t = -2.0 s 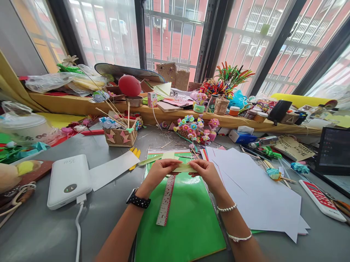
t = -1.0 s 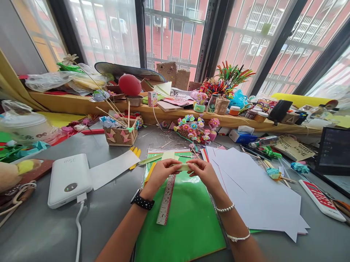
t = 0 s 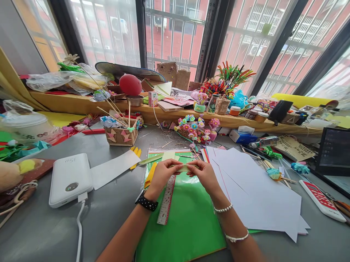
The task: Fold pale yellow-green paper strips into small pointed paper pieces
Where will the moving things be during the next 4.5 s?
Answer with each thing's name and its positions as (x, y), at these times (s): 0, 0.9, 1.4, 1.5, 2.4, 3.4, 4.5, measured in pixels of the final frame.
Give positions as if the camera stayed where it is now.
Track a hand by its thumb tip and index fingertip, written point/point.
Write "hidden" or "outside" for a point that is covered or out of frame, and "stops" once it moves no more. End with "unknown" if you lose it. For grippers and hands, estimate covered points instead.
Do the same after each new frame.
left hand: (184, 165)/(184, 165) (182, 164)/(184, 164) (180, 162)/(182, 164) (180, 162)/(181, 164) (179, 161)/(179, 160) (181, 163)/(183, 167) (181, 162)/(181, 163)
right hand: (188, 165)/(186, 166) (190, 164)/(190, 166) (192, 163)/(191, 165) (192, 163)/(192, 166) (194, 162)/(192, 160) (192, 166)/(187, 163) (185, 172)/(185, 173)

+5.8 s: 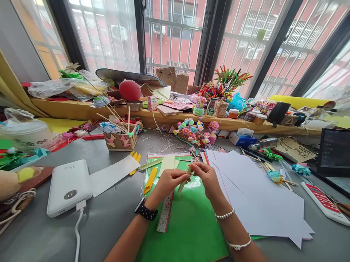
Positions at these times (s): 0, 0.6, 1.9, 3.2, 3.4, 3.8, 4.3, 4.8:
pale yellow-green paper strip with pointed folds: (185, 180) (189, 172) hidden (140, 162) stops
pale yellow-green paper strip: (167, 163) (167, 163) (167, 163) (185, 171) (185, 169) (182, 166) (180, 169) (190, 186)
left hand: (189, 176)/(191, 183) (187, 176)/(188, 181) (149, 166)/(151, 163) (175, 163)/(175, 161) (178, 166)/(177, 168) (179, 163)/(182, 169) (180, 166)/(181, 165) (188, 180)/(191, 183)
right hand: (193, 166)/(190, 167) (196, 163)/(193, 167) (196, 163)/(193, 166) (190, 169)/(189, 170) (190, 169)/(188, 165) (190, 171)/(184, 162) (185, 173)/(181, 168) (187, 170)/(185, 173)

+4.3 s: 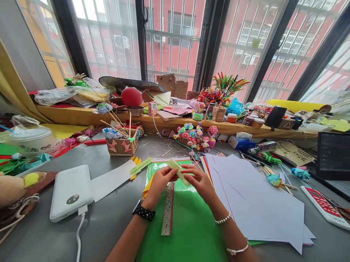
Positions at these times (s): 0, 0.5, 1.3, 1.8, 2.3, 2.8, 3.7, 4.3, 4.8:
pale yellow-green paper strip: (180, 172) (189, 189) (187, 186) (183, 176) (180, 172) (187, 184) (189, 192) (185, 181) (183, 175)
left hand: (180, 170)/(182, 169) (189, 184)/(191, 187) (186, 179)/(187, 183) (181, 172)/(182, 174) (179, 169)/(180, 171) (185, 178)/(186, 183) (182, 174)/(182, 176) (180, 173)/(180, 174) (176, 169)/(176, 170)
right hand: (185, 177)/(181, 172) (187, 174)/(185, 176) (187, 174)/(185, 176) (184, 177)/(186, 181) (184, 178)/(186, 181) (188, 173)/(186, 175) (185, 177)/(185, 179) (186, 178)/(185, 180) (193, 173)/(190, 175)

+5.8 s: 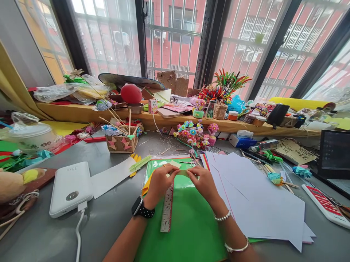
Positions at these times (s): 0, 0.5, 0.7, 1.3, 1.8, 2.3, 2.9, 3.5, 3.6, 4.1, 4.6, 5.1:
right hand: (188, 171)/(184, 173) (186, 173)/(183, 173) (186, 173)/(184, 175) (186, 175)/(183, 175) (187, 174)/(184, 174) (186, 174)/(183, 173) (189, 172)/(185, 172) (199, 167)/(195, 165) (190, 173)/(187, 168) (186, 176)/(182, 174) (185, 177)/(181, 171) (191, 173)/(189, 174)

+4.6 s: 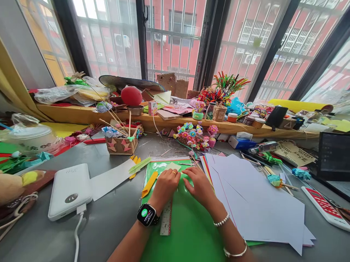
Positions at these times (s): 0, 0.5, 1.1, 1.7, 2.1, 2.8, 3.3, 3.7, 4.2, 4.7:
pale yellow-green paper strip: (183, 175) (186, 174) (186, 169) (187, 170) (184, 173) (180, 168) (175, 170) (179, 175) (186, 188) (186, 189)
left hand: (177, 177)/(179, 178) (178, 177)/(182, 175) (173, 173)/(177, 167) (177, 176)/(180, 174) (176, 174)/(180, 171) (179, 169)/(181, 172) (179, 169)/(181, 171) (175, 166)/(178, 168) (186, 178)/(185, 184) (187, 180)/(186, 184)
right hand: (185, 179)/(181, 173) (191, 175)/(189, 176) (195, 173)/(193, 174) (197, 172)/(193, 171) (189, 175)/(186, 176) (187, 176)/(185, 180) (184, 179)/(184, 183) (184, 178)/(183, 183) (187, 174)/(186, 178) (189, 171)/(188, 178)

